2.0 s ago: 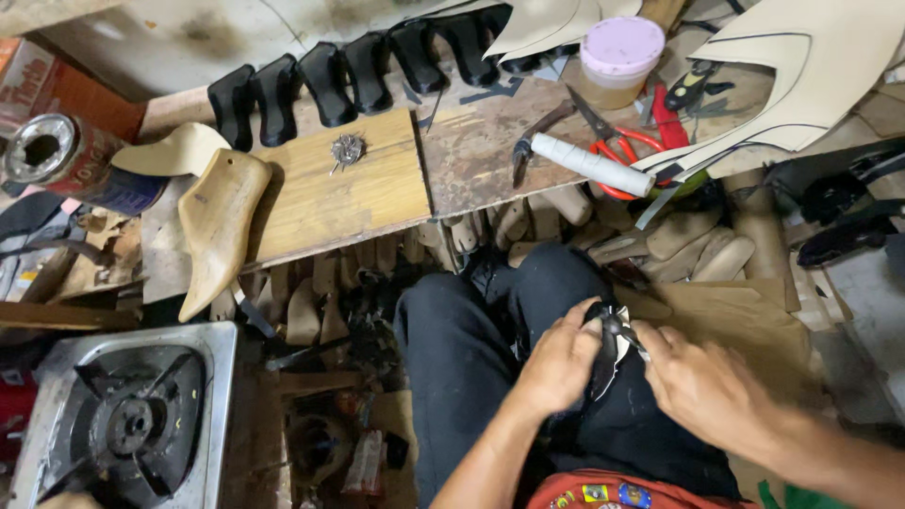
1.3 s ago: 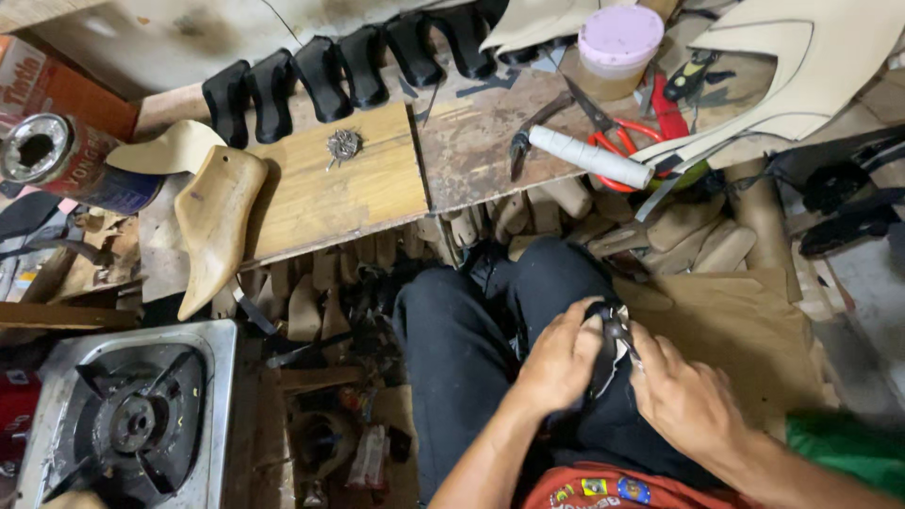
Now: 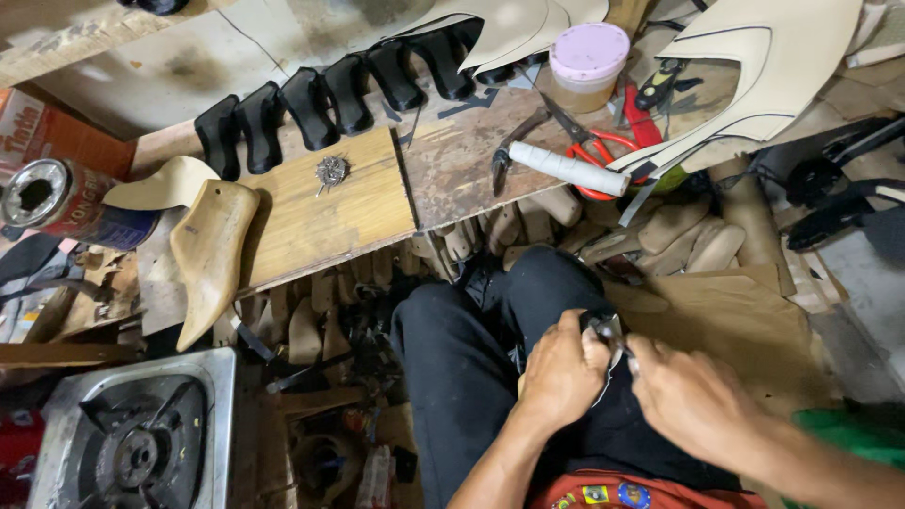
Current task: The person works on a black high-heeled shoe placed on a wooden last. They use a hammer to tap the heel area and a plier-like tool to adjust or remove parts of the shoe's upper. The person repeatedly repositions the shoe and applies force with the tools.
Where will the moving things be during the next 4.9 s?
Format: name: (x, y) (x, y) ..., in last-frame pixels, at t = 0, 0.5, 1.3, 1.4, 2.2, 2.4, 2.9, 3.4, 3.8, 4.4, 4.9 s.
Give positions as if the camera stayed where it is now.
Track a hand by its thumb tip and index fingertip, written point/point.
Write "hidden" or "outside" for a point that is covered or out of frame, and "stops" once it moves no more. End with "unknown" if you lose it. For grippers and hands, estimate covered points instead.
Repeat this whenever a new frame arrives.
black shoe on wooden last: (600, 361) (597, 361) (595, 368) (588, 376) (543, 383) (539, 367) (533, 354) stops
lasting pliers with white-wrapped handles: (622, 348) (618, 349) (619, 352) (613, 360) (592, 429) hidden hidden hidden hidden hidden hidden
hammer with white-wrapped handle: (554, 165) (554, 165) (554, 165) (554, 165) (554, 165) (554, 165) (541, 155) (566, 314) (558, 318) (629, 339) (575, 317)
left hand: (592, 335)/(577, 312) (592, 335)/(579, 320) (590, 341)/(579, 318) (578, 337)/(579, 321) (522, 348)/(516, 330) (519, 325)/(516, 311) (512, 297)/(526, 309) (480, 285)/(519, 299) (482, 284)/(522, 297) (471, 283)/(531, 291) (470, 285)/(533, 289)
right hand: (643, 378)/(633, 338) (631, 375)/(626, 340) (635, 384)/(634, 358) (626, 390)/(625, 362) (603, 452)/(591, 399) (599, 415)/(600, 366) (545, 175)/(540, 147) (578, 333)/(574, 304) (564, 351)/(560, 315) (572, 361)/(567, 339) (585, 354)/(586, 326)

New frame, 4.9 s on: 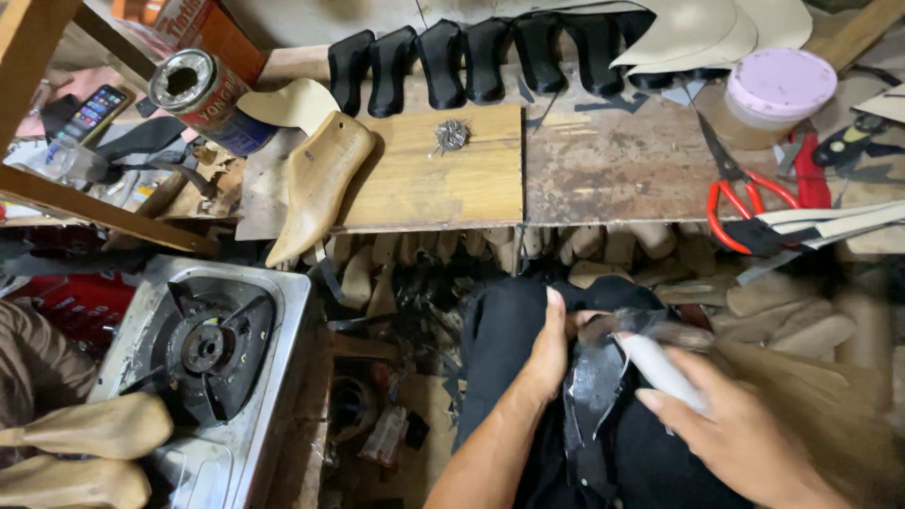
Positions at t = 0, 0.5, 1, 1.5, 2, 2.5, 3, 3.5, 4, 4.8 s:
black shoe on wooden last: (594, 390) (594, 395) (598, 393) (575, 415) (598, 413) (622, 424) (649, 436) (637, 431) (593, 381) (619, 409)
lasting pliers with white-wrapped handles: hidden hidden hidden hidden outside (687, 487) (710, 455) (685, 446) (630, 358) (670, 413)
hammer with white-wrapped handle: (656, 365) (806, 385) (681, 205) stops
left hand: (552, 294)/(614, 319) (556, 295)/(610, 320) (616, 332)/(608, 316) (581, 365)/(590, 337) (605, 383)/(606, 357) (636, 413)/(630, 377) (669, 444)/(651, 390) (656, 443)/(641, 386) (569, 361)/(562, 300) (622, 407)/(599, 348)
right hand: (657, 407)/(664, 378) (712, 402)/(695, 386) (676, 241)/(695, 193) (638, 411)/(639, 390) outside outside/(670, 496) (731, 490)/(698, 442) (690, 478)/(681, 419) (658, 380)/(631, 313) (691, 452)/(651, 384)

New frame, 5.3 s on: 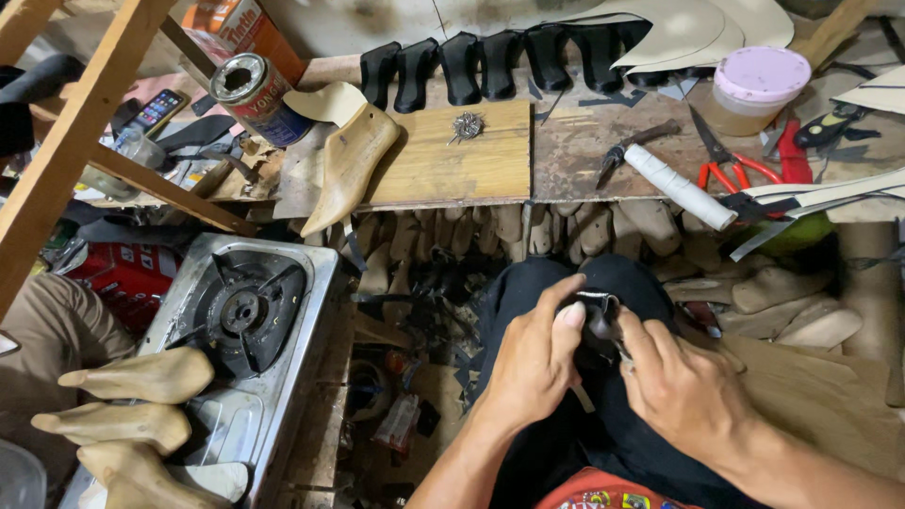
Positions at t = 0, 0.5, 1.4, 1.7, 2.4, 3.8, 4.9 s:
black shoe on wooden last: (594, 334) (600, 342) (600, 354) (595, 353) (588, 356) (567, 344) (564, 373)
lasting pliers with white-wrapped handles: (617, 339) (623, 355) (620, 388) (624, 394) (615, 420) (591, 422) (610, 445)
left hand: (578, 310)/(579, 277) (584, 323)/(580, 293) (582, 354)/(577, 316) (586, 358)/(580, 320) (582, 386)/(578, 346) (552, 387)/(541, 359) (531, 296)/(543, 308)
right hand: (632, 360)/(625, 311) (639, 382)/(625, 323) (637, 415)/(622, 355) (627, 421)/(613, 357) (626, 442)/(621, 381) (597, 437)/(602, 430) (643, 343)/(651, 322)

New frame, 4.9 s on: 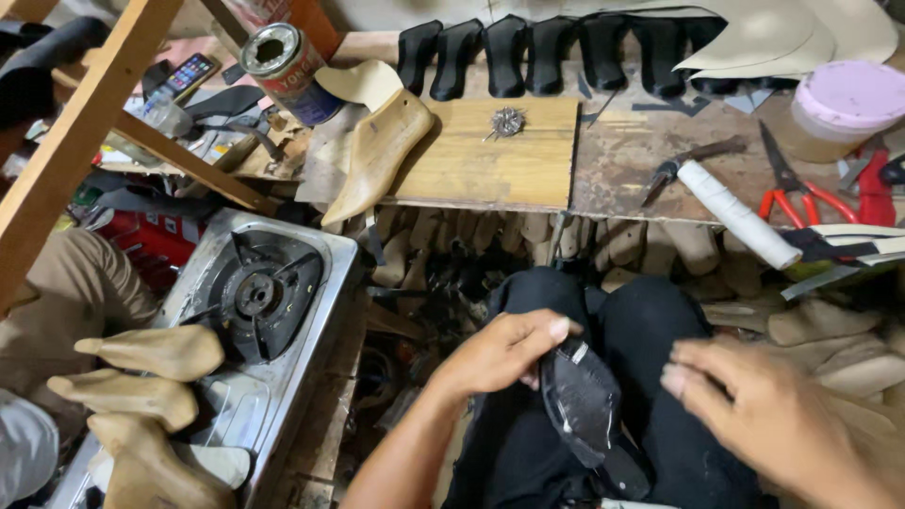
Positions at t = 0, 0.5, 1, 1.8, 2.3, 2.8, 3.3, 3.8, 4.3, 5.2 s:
black shoe on wooden last: (587, 410) (616, 389) (621, 392) (622, 383) (621, 380) (619, 379) (618, 386) (603, 398) (625, 367) (604, 366)
hammer with white-wrapped handle: (721, 202) (723, 194) (794, 450) (873, 487) (816, 341) (708, 318) (752, 266) (711, 198) (725, 216) (725, 216)
left hand: (559, 323)/(570, 335) (625, 288)/(643, 297) (637, 300)/(654, 312) (601, 271)/(657, 307) (605, 269)/(656, 308) (609, 272)/(658, 305) (613, 288)/(653, 313) (599, 332)/(621, 328) (559, 253)/(587, 235) (523, 288)/(607, 284)
right hand: (676, 385)/(688, 362) (737, 219)/(744, 187) (750, 488)/(743, 442) (861, 444)/(878, 387) (745, 358)/(736, 357) (705, 354)/(708, 337) (751, 301)/(768, 266) (715, 239)/(728, 193) (640, 404)/(644, 368) (672, 446)/(698, 387)

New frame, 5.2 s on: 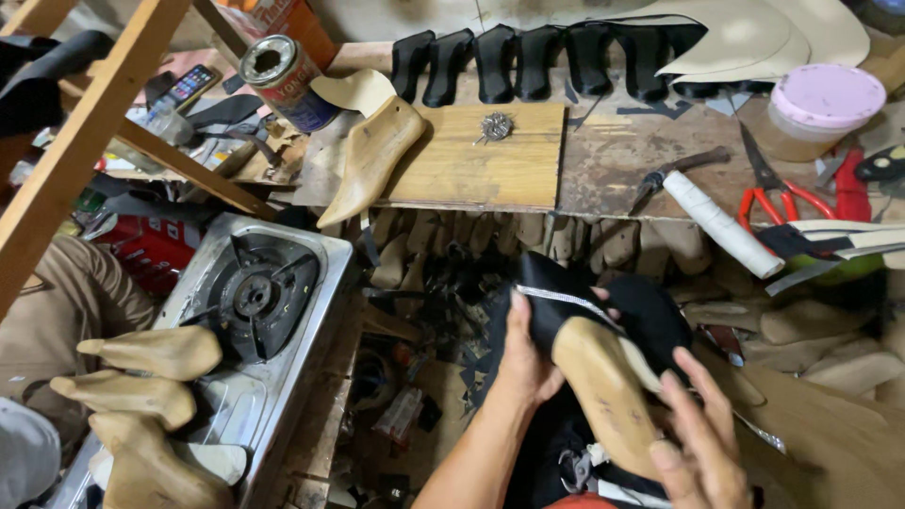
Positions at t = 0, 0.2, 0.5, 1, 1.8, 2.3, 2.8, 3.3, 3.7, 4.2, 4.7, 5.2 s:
black shoe on wooden last: (587, 361) (558, 349) (560, 329) (602, 358) (604, 361) (606, 348) (599, 341) (582, 341) (585, 338) (583, 336) (594, 336) (603, 335)
left hand: (508, 286)/(590, 282) (490, 274)/(560, 279) (492, 255)/(526, 261) (591, 305)/(566, 285) (580, 381)/(574, 338) (572, 397)/(552, 342) (567, 397)/(561, 336) (570, 386)/(560, 336) (567, 386)/(565, 343) (564, 384)/(579, 357) stops
right hand: (653, 438)/(678, 380) (660, 440)/(669, 386) (659, 466)/(654, 424) (636, 428)/(619, 422) (600, 423)/(592, 399) (593, 389)/(587, 368) (593, 369)/(595, 355) (599, 359)/(597, 349) (605, 361)/(602, 349) (604, 362)/(601, 348) (600, 354)/(601, 315) (626, 301)/(629, 288)

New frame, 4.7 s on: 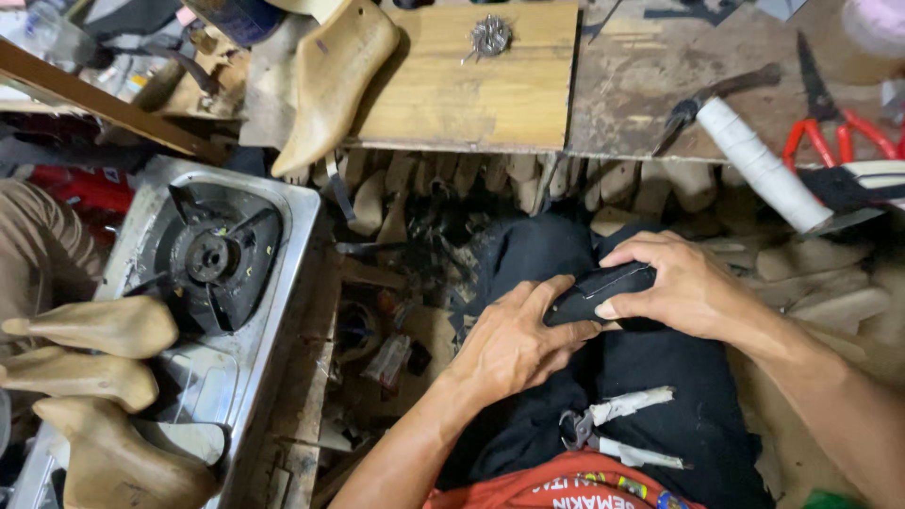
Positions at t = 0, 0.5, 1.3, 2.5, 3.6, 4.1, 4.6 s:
black shoe on wooden last: (605, 294) (620, 296) (593, 302) (627, 295) (629, 290) (625, 293) (582, 296)
hammer with white-wrapped handle: (745, 153) (745, 153) (745, 153) (735, 386) (673, 355) (737, 255) (742, 144)
left hand: (566, 349)/(599, 326) (573, 346)/(597, 323) (565, 356)/(606, 332) (571, 346)/(604, 324) (576, 345)/(560, 273) (570, 337)/(550, 271) (512, 318)/(529, 305)
right hand: (610, 310)/(611, 266) (651, 259)/(654, 243) (614, 315)/(621, 308) (701, 409)/(711, 376) (673, 394)/(684, 357) (729, 289)/(742, 241) (717, 219)/(744, 175)

